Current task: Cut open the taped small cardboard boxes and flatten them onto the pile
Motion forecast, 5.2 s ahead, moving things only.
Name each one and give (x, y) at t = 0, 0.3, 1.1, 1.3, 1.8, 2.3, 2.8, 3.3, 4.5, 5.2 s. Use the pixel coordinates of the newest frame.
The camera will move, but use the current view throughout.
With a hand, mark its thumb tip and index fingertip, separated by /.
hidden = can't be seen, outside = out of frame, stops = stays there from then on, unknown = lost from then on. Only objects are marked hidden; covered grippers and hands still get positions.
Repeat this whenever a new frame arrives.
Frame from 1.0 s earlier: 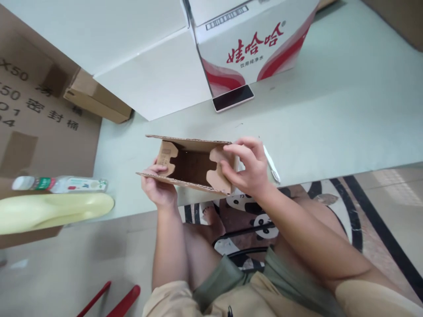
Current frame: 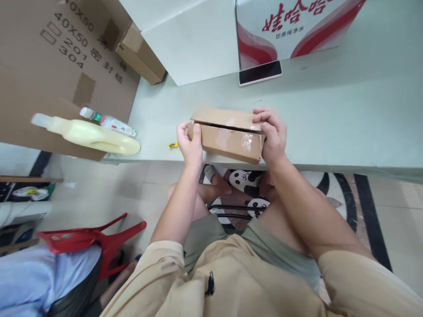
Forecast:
small brown cardboard box: (227, 135) (232, 132) (220, 115) (209, 98) (231, 114) (233, 116) (236, 118) (237, 116) (225, 126) (210, 131)
white utility knife: (274, 140) (274, 140) (274, 140) (274, 140) (274, 140) (274, 133) (294, 121) (265, 155) (286, 124) (267, 134)
left hand: (195, 124)/(191, 125) (207, 117)/(202, 112) (182, 115)/(185, 115) (187, 119)/(203, 127) (217, 129)/(214, 121) (230, 128)/(242, 123) (243, 147)/(245, 133) (243, 146)/(241, 138) (220, 159)/(214, 147) (207, 162)/(193, 149)
right hand: (261, 123)/(251, 124) (262, 128)/(254, 125) (256, 130)/(242, 124) (252, 141)/(239, 122) (249, 141)/(243, 130) (271, 144)/(275, 130) (291, 120)/(289, 111) (254, 156)/(254, 158) (270, 132)/(275, 121) (254, 138)/(257, 130)

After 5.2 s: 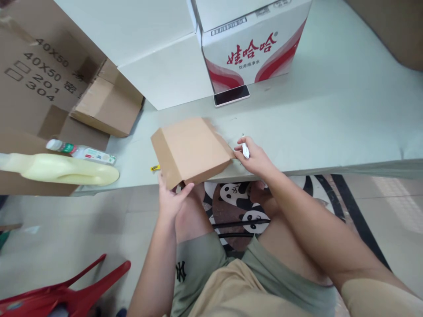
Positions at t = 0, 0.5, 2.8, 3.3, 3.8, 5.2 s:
small brown cardboard box: (192, 151) (206, 147) (220, 206) (199, 133) (218, 134) hidden
white utility knife: (245, 149) (248, 147) (261, 140) (269, 132) (266, 131) hidden
left hand: (192, 183)/(177, 171) (192, 178)/(186, 171) unknown
right hand: (235, 154)/(237, 146) (230, 162)/(240, 141) (242, 142)/(252, 138) (255, 123)/(261, 130) (249, 127)/(256, 128) unknown

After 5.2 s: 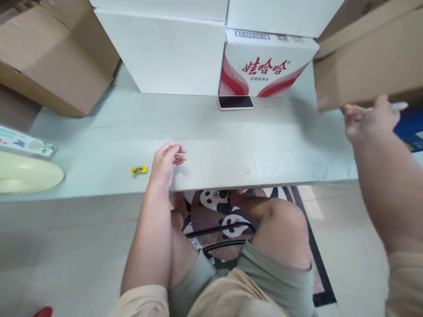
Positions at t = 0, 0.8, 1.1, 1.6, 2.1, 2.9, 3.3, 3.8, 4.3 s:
small brown cardboard box: (56, 62) (56, 62) (56, 62) (61, 72) (100, 90) (218, 153) (219, 148) (220, 146) (218, 144)
white utility knife: hidden (244, 136) (160, 115) outside (102, 86) (280, 161) (286, 144) (287, 141) (274, 141)
left hand: (179, 148)/(179, 149) (148, 163)/(144, 162) (125, 167)/(119, 168) (96, 170)/(94, 173) (102, 170)/(97, 170) (178, 156)/(170, 140) (187, 155)/(195, 156) (185, 157)/(198, 154) (185, 148)/(199, 147)

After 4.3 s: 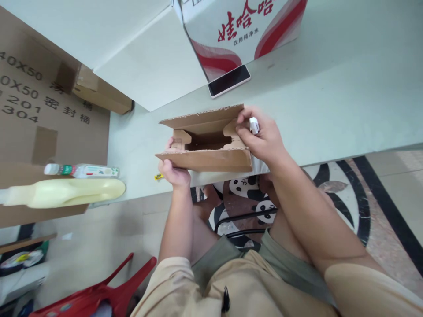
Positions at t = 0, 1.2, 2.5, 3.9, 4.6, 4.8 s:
small brown cardboard box: (206, 141) (205, 148) (176, 117) (188, 134) stops
white utility knife: (254, 125) (259, 134) (238, 147) (251, 146) (223, 181) (221, 182)
left hand: (162, 160)/(181, 153) (173, 156)/(178, 142) (160, 150)/(189, 145) (206, 168)/(204, 159) (213, 168)/(208, 160) (211, 170)/(209, 160)
right hand: (233, 129)/(231, 124) (238, 130)/(233, 139) (217, 148)/(206, 122) (312, 143)/(248, 133) (213, 167)/(207, 174) (214, 168)/(208, 177)

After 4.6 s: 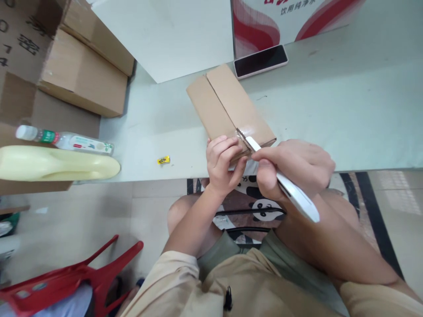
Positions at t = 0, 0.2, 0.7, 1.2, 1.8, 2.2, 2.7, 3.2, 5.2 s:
small brown cardboard box: (229, 112) (228, 111) (228, 111) (225, 109) (197, 104) (224, 117) (228, 115) (232, 108) (231, 172)
white utility knife: (279, 177) (271, 177) (263, 173) (280, 177) (278, 122) (288, 113) (311, 108) (299, 112) (291, 117)
left hand: (244, 159)/(241, 149) (242, 160)/(241, 149) (241, 158)/(237, 148) (241, 158)/(236, 148) (168, 133)/(158, 128) (191, 133)/(188, 130) (179, 135)/(186, 133) (181, 137)/(189, 133) unknown
right hand: (264, 157)/(252, 165) (260, 158)/(250, 169) (255, 162)/(246, 167) (267, 180)/(258, 169) (258, 134)/(270, 108) (265, 130)/(284, 100) (270, 138)/(308, 91) (253, 140)/(296, 93) (261, 145)/(271, 123)

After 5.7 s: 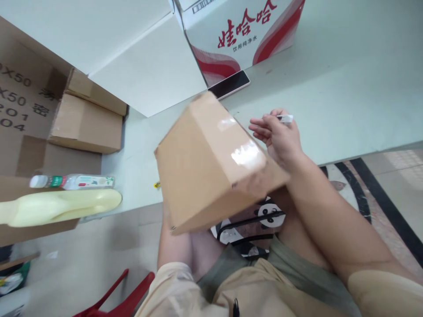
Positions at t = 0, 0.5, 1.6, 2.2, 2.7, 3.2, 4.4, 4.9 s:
small brown cardboard box: (218, 154) (222, 131) (198, 132) (209, 135) (197, 143) (185, 145) (221, 131) outside
white utility knife: (284, 119) (267, 124) (268, 131) (269, 129) (262, 128) (230, 141) (287, 138) outside
right hand: (258, 115)/(269, 119) (250, 126)/(261, 116) (246, 134)/(256, 118) (245, 128)/(253, 121) (236, 141)/(240, 112) (212, 156)/(214, 145) (256, 137)/(262, 138) outside

